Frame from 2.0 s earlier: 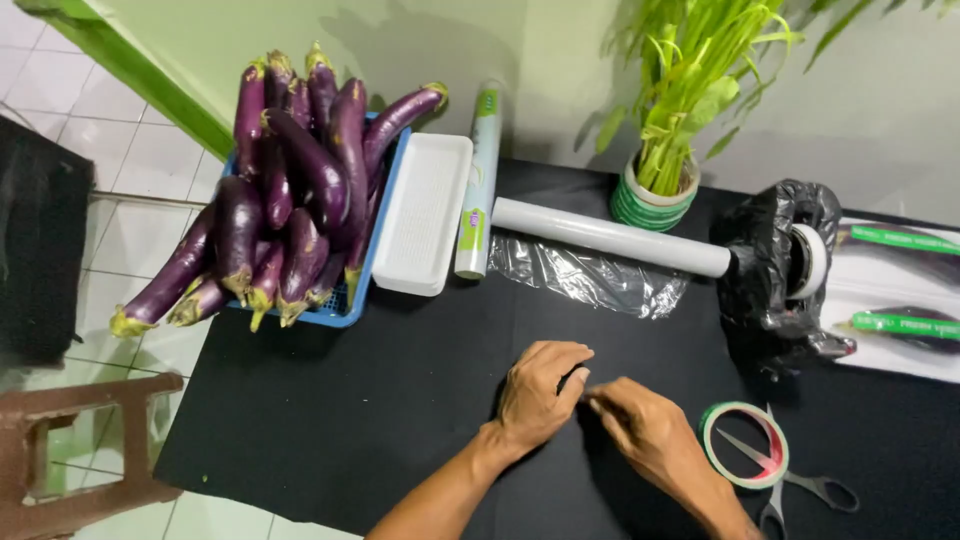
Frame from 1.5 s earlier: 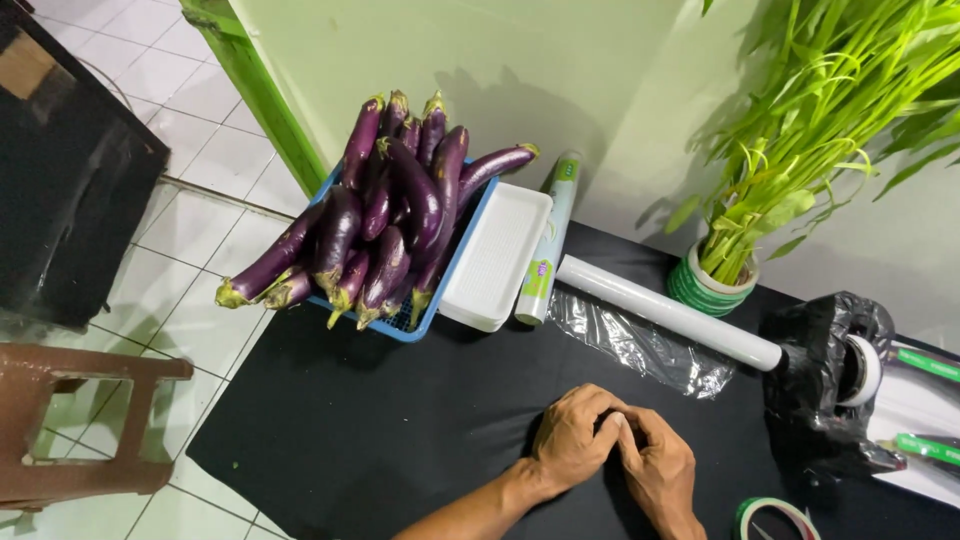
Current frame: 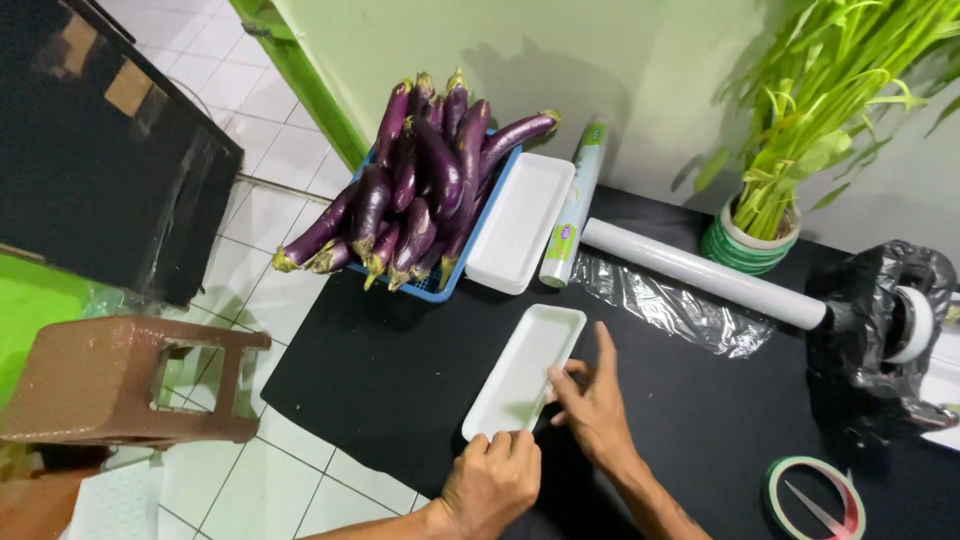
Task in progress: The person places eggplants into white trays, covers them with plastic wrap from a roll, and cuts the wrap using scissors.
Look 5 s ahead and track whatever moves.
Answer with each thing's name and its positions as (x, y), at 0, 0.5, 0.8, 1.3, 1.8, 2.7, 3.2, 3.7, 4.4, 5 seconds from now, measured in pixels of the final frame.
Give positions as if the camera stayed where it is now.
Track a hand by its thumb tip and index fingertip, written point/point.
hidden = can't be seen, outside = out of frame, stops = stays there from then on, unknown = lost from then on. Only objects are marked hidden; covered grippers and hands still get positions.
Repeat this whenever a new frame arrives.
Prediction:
short purple eggplant: (369, 210) (372, 187) (344, 164) (602, 409) (536, 437) (628, 454) (628, 452) (639, 482) (636, 483) (502, 385)
black-handled scissors: (830, 522) (830, 522) (830, 522) (830, 522) (830, 522) outside outside (687, 506) (693, 532) outside
left hand: (521, 447)/(518, 470) (407, 206)/(353, 160) (357, 183)/(316, 150) (502, 380)/(529, 377) (498, 345)/(547, 400) (647, 456)/(650, 449) (659, 450)/(662, 452) (668, 491)/(650, 496) (670, 495)/(653, 509) (501, 330)/(512, 332)
right hand: (552, 371)/(600, 323) (535, 369)/(549, 336) (550, 358)/(561, 331) (615, 439)/(635, 393) (528, 465)/(541, 483) outside outside outside/(680, 506) outside outside

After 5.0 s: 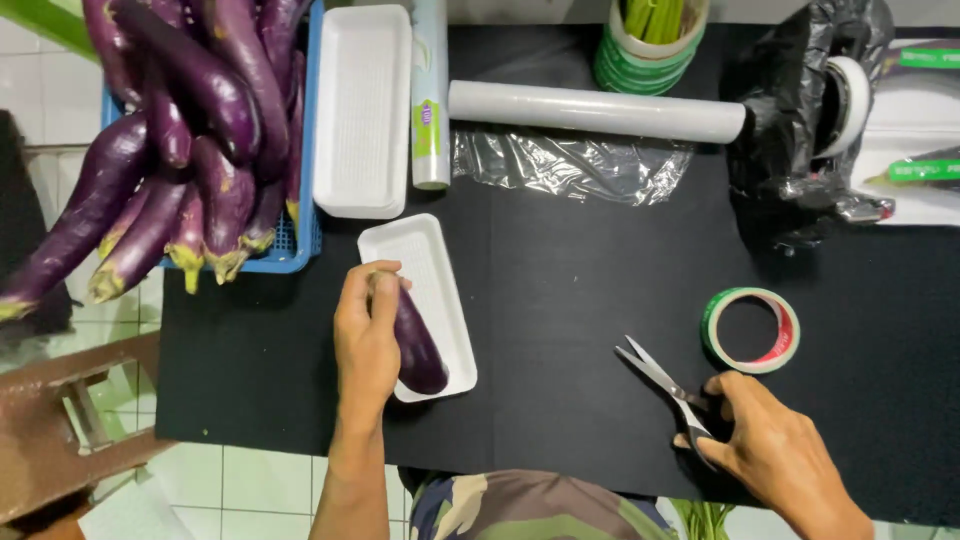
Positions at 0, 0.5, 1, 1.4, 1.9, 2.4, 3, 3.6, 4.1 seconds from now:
white foam tray: (422, 305) (421, 309) (423, 304) (379, 312) stops
short purple eggplant: (411, 337) (432, 314) (432, 309) (388, 321) stops
black-handled scissors: (679, 396) (664, 394) (664, 394) (645, 362) (831, 385) (880, 408) stops
left hand: (384, 278)/(402, 270) (400, 312)/(359, 277) (398, 310)/(359, 265) (335, 307)/(320, 274) (504, 245)/(503, 212) (598, 166)/(614, 148) (627, 187)/(640, 175) (550, 136)/(562, 71) (578, 131)/(598, 102)
right hand: (687, 449)/(713, 400) (542, 414)/(539, 381) (431, 334)/(452, 289) (620, 362)/(636, 346) (822, 406)/(836, 392) (669, 204)/(678, 198) (667, 191)/(677, 205) (701, 150)/(710, 124) (754, 231)/(808, 184)

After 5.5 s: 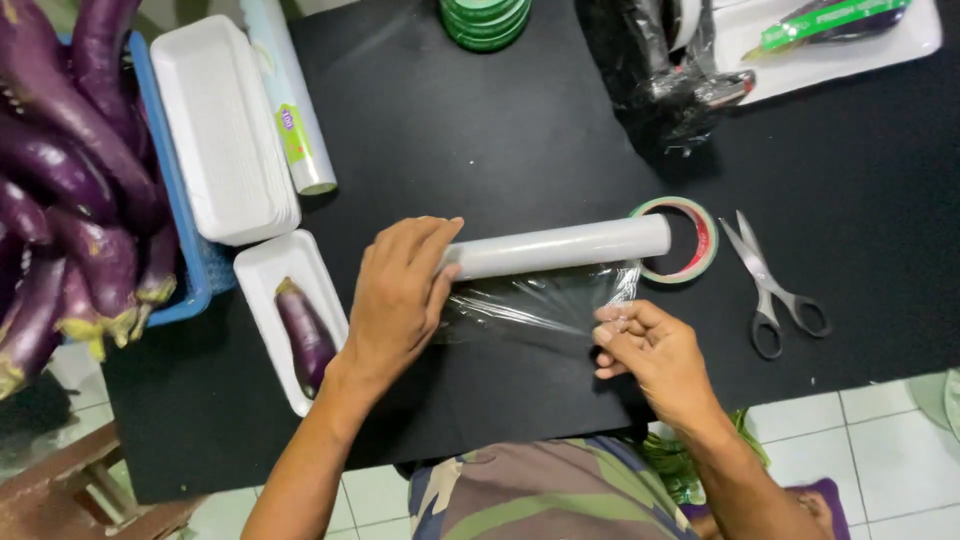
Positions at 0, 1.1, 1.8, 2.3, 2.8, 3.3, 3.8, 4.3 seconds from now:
unlabeled plastic wrap roll: (533, 252) (513, 251) (479, 242) (481, 238) (481, 223) (481, 235) (495, 238) (492, 232)
left hand: (455, 262)/(458, 223) (588, 320)/(602, 318) (576, 331)/(592, 321) (567, 304)/(590, 297) (558, 294)/(583, 290) (583, 313)/(604, 309) (600, 280)/(605, 274) (577, 239)/(576, 234)
right hand: (599, 333)/(597, 316) (662, 238)/(655, 208) (624, 205)/(613, 178) (624, 240)/(629, 225) (645, 202)/(614, 191) (640, 220)/(600, 158) (608, 280)/(622, 227) (613, 216)/(608, 233)

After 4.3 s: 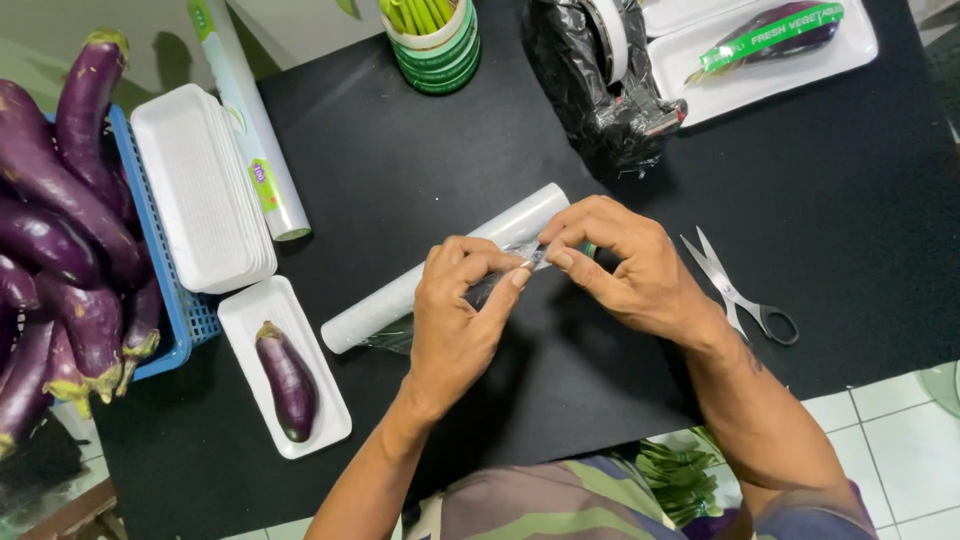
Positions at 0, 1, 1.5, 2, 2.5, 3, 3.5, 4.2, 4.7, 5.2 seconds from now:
left hand: (525, 270)/(525, 264) (519, 260)/(524, 248) (502, 253)/(515, 226) (482, 233)/(490, 236) (473, 219)/(482, 228) (461, 201)/(478, 213) (458, 199)/(472, 213) (466, 205)/(479, 216) (497, 234)/(501, 240) (513, 233)/(505, 228)
right hand: (556, 246)/(555, 262) (539, 245)/(544, 250) (517, 249)/(512, 195) (520, 216)/(523, 217) (543, 199)/(518, 176) (531, 210)/(537, 194) (538, 210)/(529, 165) (523, 219)/(513, 199) (518, 240)/(515, 221) (529, 232)/(532, 231)

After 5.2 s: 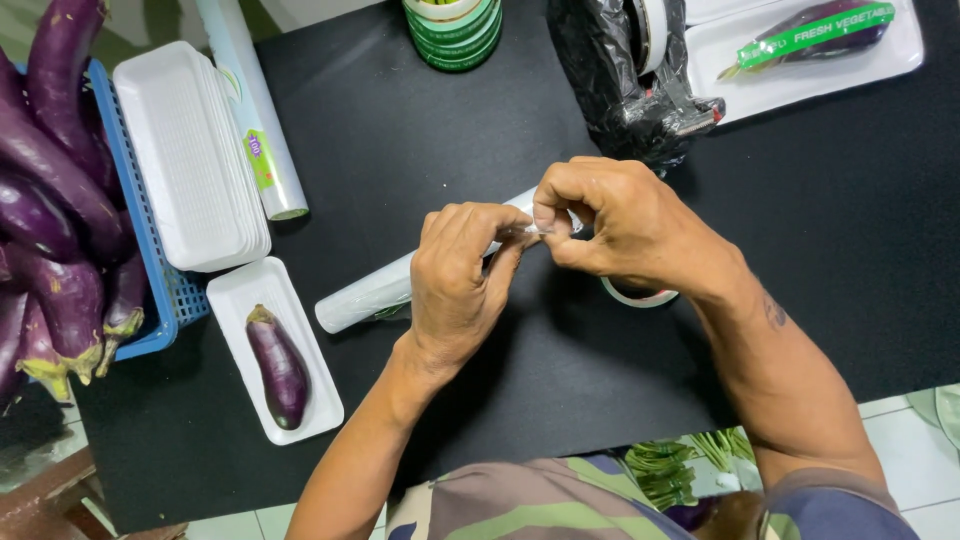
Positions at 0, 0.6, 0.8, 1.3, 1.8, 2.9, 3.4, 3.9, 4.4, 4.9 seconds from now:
unlabeled plastic wrap roll: (450, 253) (453, 256) (453, 254) (452, 254) (455, 250) (481, 286) stops
left hand: (534, 231)/(527, 228) (540, 231)/(535, 218) (539, 228)/(533, 215) (541, 225)/(536, 209) (542, 236)/(540, 241) (593, 366)/(594, 354) (591, 399)/(594, 369) (585, 407)/(594, 347) (581, 415)/(593, 356) (578, 416)/(591, 361)
right hand: (550, 231)/(554, 231) (552, 228)/(569, 233) (554, 236)/(573, 236) (556, 238)/(553, 227) (558, 232)/(560, 234) (626, 332)/(623, 330) (593, 334)/(596, 339) (603, 336)/(606, 346) (597, 328)/(596, 334) (589, 334)/(602, 338)

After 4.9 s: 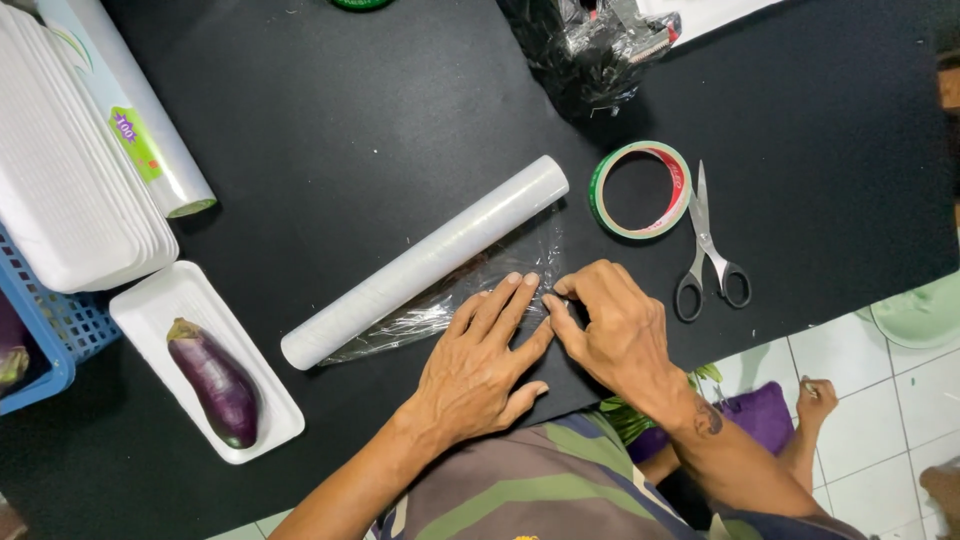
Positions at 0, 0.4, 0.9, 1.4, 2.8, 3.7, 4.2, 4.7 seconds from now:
unlabeled plastic wrap roll: (425, 262) (425, 262) (425, 262) (425, 262) (425, 262) (418, 242) (416, 216) (403, 224)
left hand: (547, 383)/(554, 324) (546, 383)/(556, 323) (551, 384)/(556, 322) (548, 385)/(555, 324) (511, 362)/(510, 334) (316, 317)/(304, 280) (301, 268)/(292, 230) (389, 308)/(337, 274)
right hand: (550, 297)/(563, 299) (561, 291)/(570, 302) (552, 298)/(561, 298) (594, 276)/(599, 284) (559, 309)/(584, 305) (557, 304)/(577, 276) (546, 308)/(535, 298) (555, 263)/(546, 281)

